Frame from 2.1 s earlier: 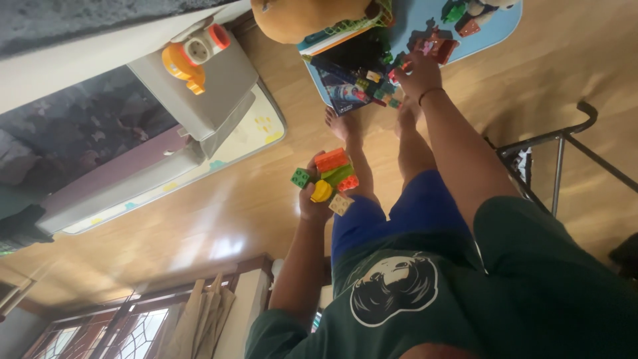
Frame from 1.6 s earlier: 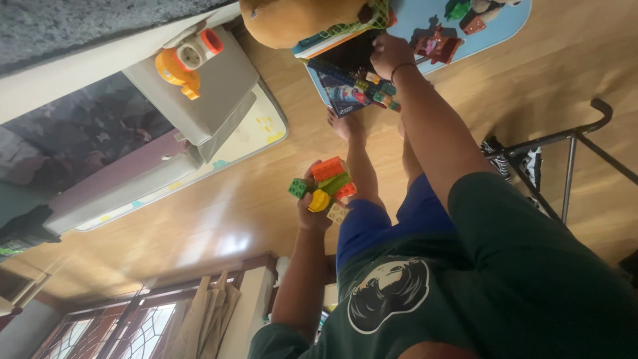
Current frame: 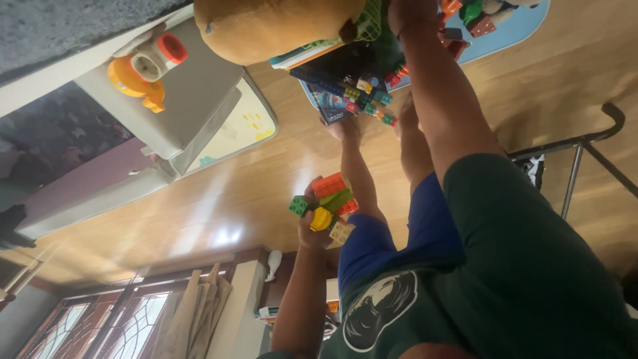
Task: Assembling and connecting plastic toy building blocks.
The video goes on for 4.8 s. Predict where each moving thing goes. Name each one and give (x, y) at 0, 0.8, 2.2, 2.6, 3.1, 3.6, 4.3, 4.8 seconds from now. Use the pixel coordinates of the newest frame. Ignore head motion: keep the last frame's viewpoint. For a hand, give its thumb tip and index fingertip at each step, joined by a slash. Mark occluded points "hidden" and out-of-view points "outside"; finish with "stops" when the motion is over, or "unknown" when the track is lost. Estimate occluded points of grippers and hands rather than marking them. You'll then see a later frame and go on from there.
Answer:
orange and lime block assembly: (335, 196) (342, 192) outside outside outside outside outside outside
green, yellow and tan block assembly: (320, 219) (326, 215) outside outside outside outside outside outside
left hand: (309, 213)/(321, 178) (316, 209)/(328, 173) outside outside outside outside outside outside

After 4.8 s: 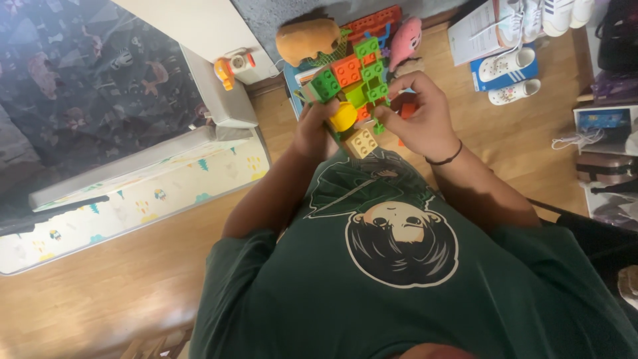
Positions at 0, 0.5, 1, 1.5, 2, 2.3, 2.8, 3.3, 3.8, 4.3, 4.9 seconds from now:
light green fence piece: (374, 84) (369, 80) (382, 88) (374, 83) (399, 80) (390, 83) (382, 87) (383, 83) (385, 80) (380, 74) (381, 80)
orange rectangular brick: (407, 114) (406, 113) (404, 114) (408, 105) (422, 116) (413, 113) (414, 99) (412, 97) (417, 96) hidden hidden
left hand: (332, 106)/(347, 75) (340, 112)/(342, 62) (344, 114)/(352, 60) (332, 108)/(370, 57) (328, 103)/(350, 76) (335, 105)/(350, 78) (337, 102)/(367, 58) (338, 100)/(368, 54) (339, 101)/(372, 54) (337, 104)/(366, 56) (335, 104)/(370, 59)
right hand: (378, 111)/(391, 93) (376, 109)/(388, 92) (375, 109)/(390, 78) (375, 116)/(391, 81) (401, 104)/(415, 74) (393, 100)/(404, 80) (388, 101)/(400, 85) (386, 97)/(398, 81) (391, 93)/(400, 79) (385, 91)/(380, 67) (388, 97)/(380, 65)

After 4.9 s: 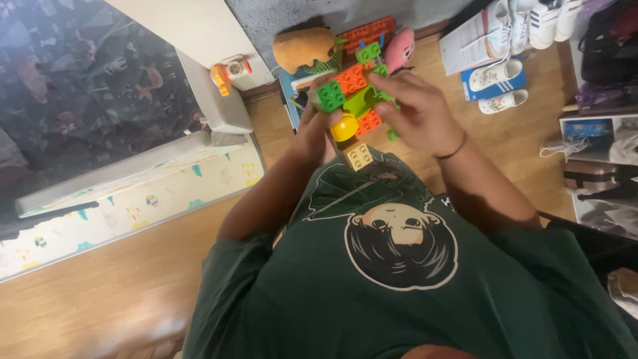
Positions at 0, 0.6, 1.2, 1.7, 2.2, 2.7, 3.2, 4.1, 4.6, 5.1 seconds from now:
orange and lime block assembly: (360, 100) (363, 98) (377, 105) (374, 109) (372, 104) (384, 83) (369, 90) (381, 96) (387, 100) (342, 95)
green, yellow and tan block assembly: (343, 127) (346, 125) (358, 131) (354, 132) (350, 127) (369, 118) (431, 70) (431, 65) (453, 57) (458, 64)
light green fence piece: (380, 87) (384, 84) (402, 95) (403, 102) (404, 98) (407, 68) (383, 56) (393, 63) (405, 73) (422, 117)
orange rectangular brick: hidden (420, 122) (434, 117) (440, 115) (445, 107) (463, 100) (484, 92) (490, 75) (514, 72) (464, 119)
left hand: (337, 109)/(370, 66) (342, 108)/(369, 66) (353, 114)/(381, 67) (349, 120)/(356, 83) (346, 113)/(368, 78) (362, 107)/(393, 61) (349, 90)/(359, 69) (361, 96)/(359, 77) (370, 110)/(373, 64) (324, 103)/(330, 69)
right hand: (387, 103)/(379, 72) (393, 116)/(390, 76) (406, 125)/(403, 68) (408, 134)/(393, 84) (411, 129)/(404, 69) (366, 148)/(370, 103) (430, 108)/(447, 65) (445, 97)/(451, 50) (460, 91)/(473, 42) (468, 81)/(470, 56)

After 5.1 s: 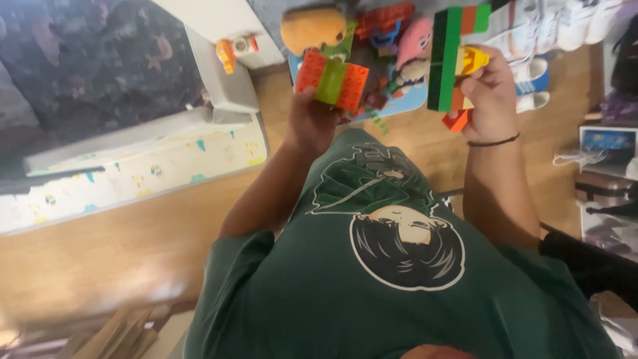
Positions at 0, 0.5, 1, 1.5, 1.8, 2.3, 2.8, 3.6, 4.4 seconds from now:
orange and lime block assembly: (332, 82) (338, 98) (350, 103) (360, 95) (358, 76) (359, 70) (351, 68) (319, 66) (363, 72)
green, yellow and tan block assembly: (457, 60) (445, 79) (425, 92) (422, 107) (425, 121) (406, 124) (392, 125) (356, 123) (386, 139)
orange rectangular brick: (457, 120) (448, 131) (444, 125) (458, 128) (462, 141) hidden hidden (430, 143) (407, 98)
left hand: (311, 89)/(322, 53) (322, 99)/(330, 71) (348, 103)/(352, 86) (367, 98)/(360, 78) (356, 82)/(350, 61) (361, 82)/(350, 60) (370, 98)/(352, 65) (336, 92)/(324, 69) (374, 114)/(354, 56)
right hand: (465, 79)/(471, 52) (454, 99)/(455, 74) (429, 110)/(440, 83) (428, 133)/(440, 97) (426, 144)/(440, 111) (409, 143)/(412, 113) (399, 144)/(407, 109) (436, 137)/(430, 123) (415, 103)/(432, 82)

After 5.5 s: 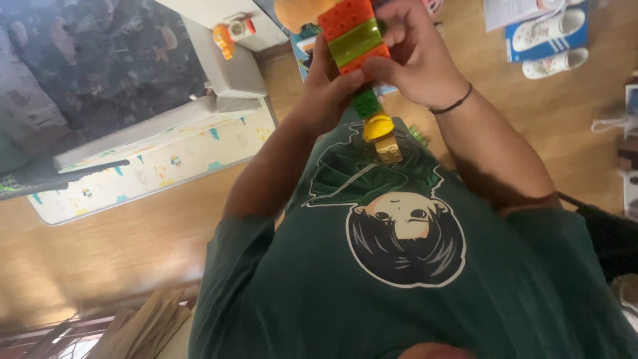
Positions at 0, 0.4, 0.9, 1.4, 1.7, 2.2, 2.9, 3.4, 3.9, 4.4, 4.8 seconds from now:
orange and lime block assembly: (355, 40) (313, 32) (321, 52) (328, 85) (329, 92) (333, 94) (335, 96) (332, 102) stops
green, yellow and tan block assembly: (377, 127) (344, 110) (330, 103) (334, 112) (333, 115) (336, 116) (337, 118) (336, 123) stops
orange rectangular brick: (365, 63) (326, 45) (327, 65) (331, 93) (332, 99) (335, 100) (337, 103) (334, 108) stops
left hand: (360, 75)/(351, 25) (310, 48)/(332, 41) (317, 61)/(324, 59) (327, 88)/(330, 93) (327, 93)/(332, 101) (331, 95)/(337, 102) (333, 98)/(337, 104) (331, 102)/(334, 109) stops
right hand: (377, 60)/(384, 21) (430, 62)/(423, 62) (393, 105)/(401, 106) (375, 88)/(372, 75) (365, 85)/(368, 75) (363, 72)/(373, 68) (360, 71)/(360, 66) (356, 61)/(354, 52) (353, 56)/(349, 47) (354, 59)/(353, 58) (353, 64)/(349, 63)

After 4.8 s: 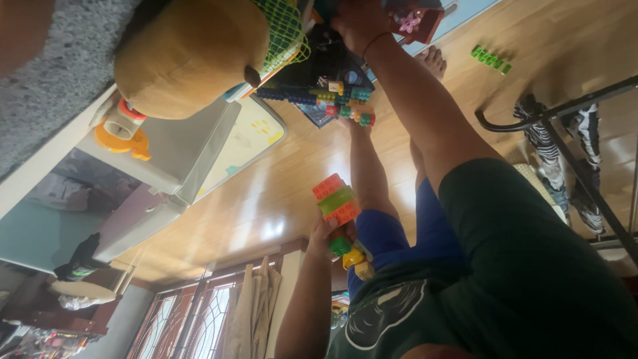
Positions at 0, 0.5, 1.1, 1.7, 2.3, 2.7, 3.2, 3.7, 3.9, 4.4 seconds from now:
orange and lime block assembly: (336, 200) (335, 202) (319, 252) (372, 316) outside outside outside outside outside outside
green, yellow and tan block assembly: (353, 258) (352, 261) (320, 313) (329, 340) outside outside outside outside outside outside
orange rectangular brick: (342, 214) (342, 215) (323, 266) (364, 319) outside outside outside outside outside outside
orange toy carrot block with green top: hidden hidden (485, 152) (443, 309) (378, 334) outside outside outside outside outside
left hand: (332, 220)/(342, 200) (332, 223)/(341, 203) (314, 280)/(321, 242) (363, 329)/(369, 308) outside outside outside outside outside outside
right hand: (345, 26)/(338, 26) (347, 13)/(356, 5) (463, 140)/(464, 141) (445, 303)/(443, 300) (385, 331)/(381, 333) (413, 319)/(412, 314) outside outside outside outside

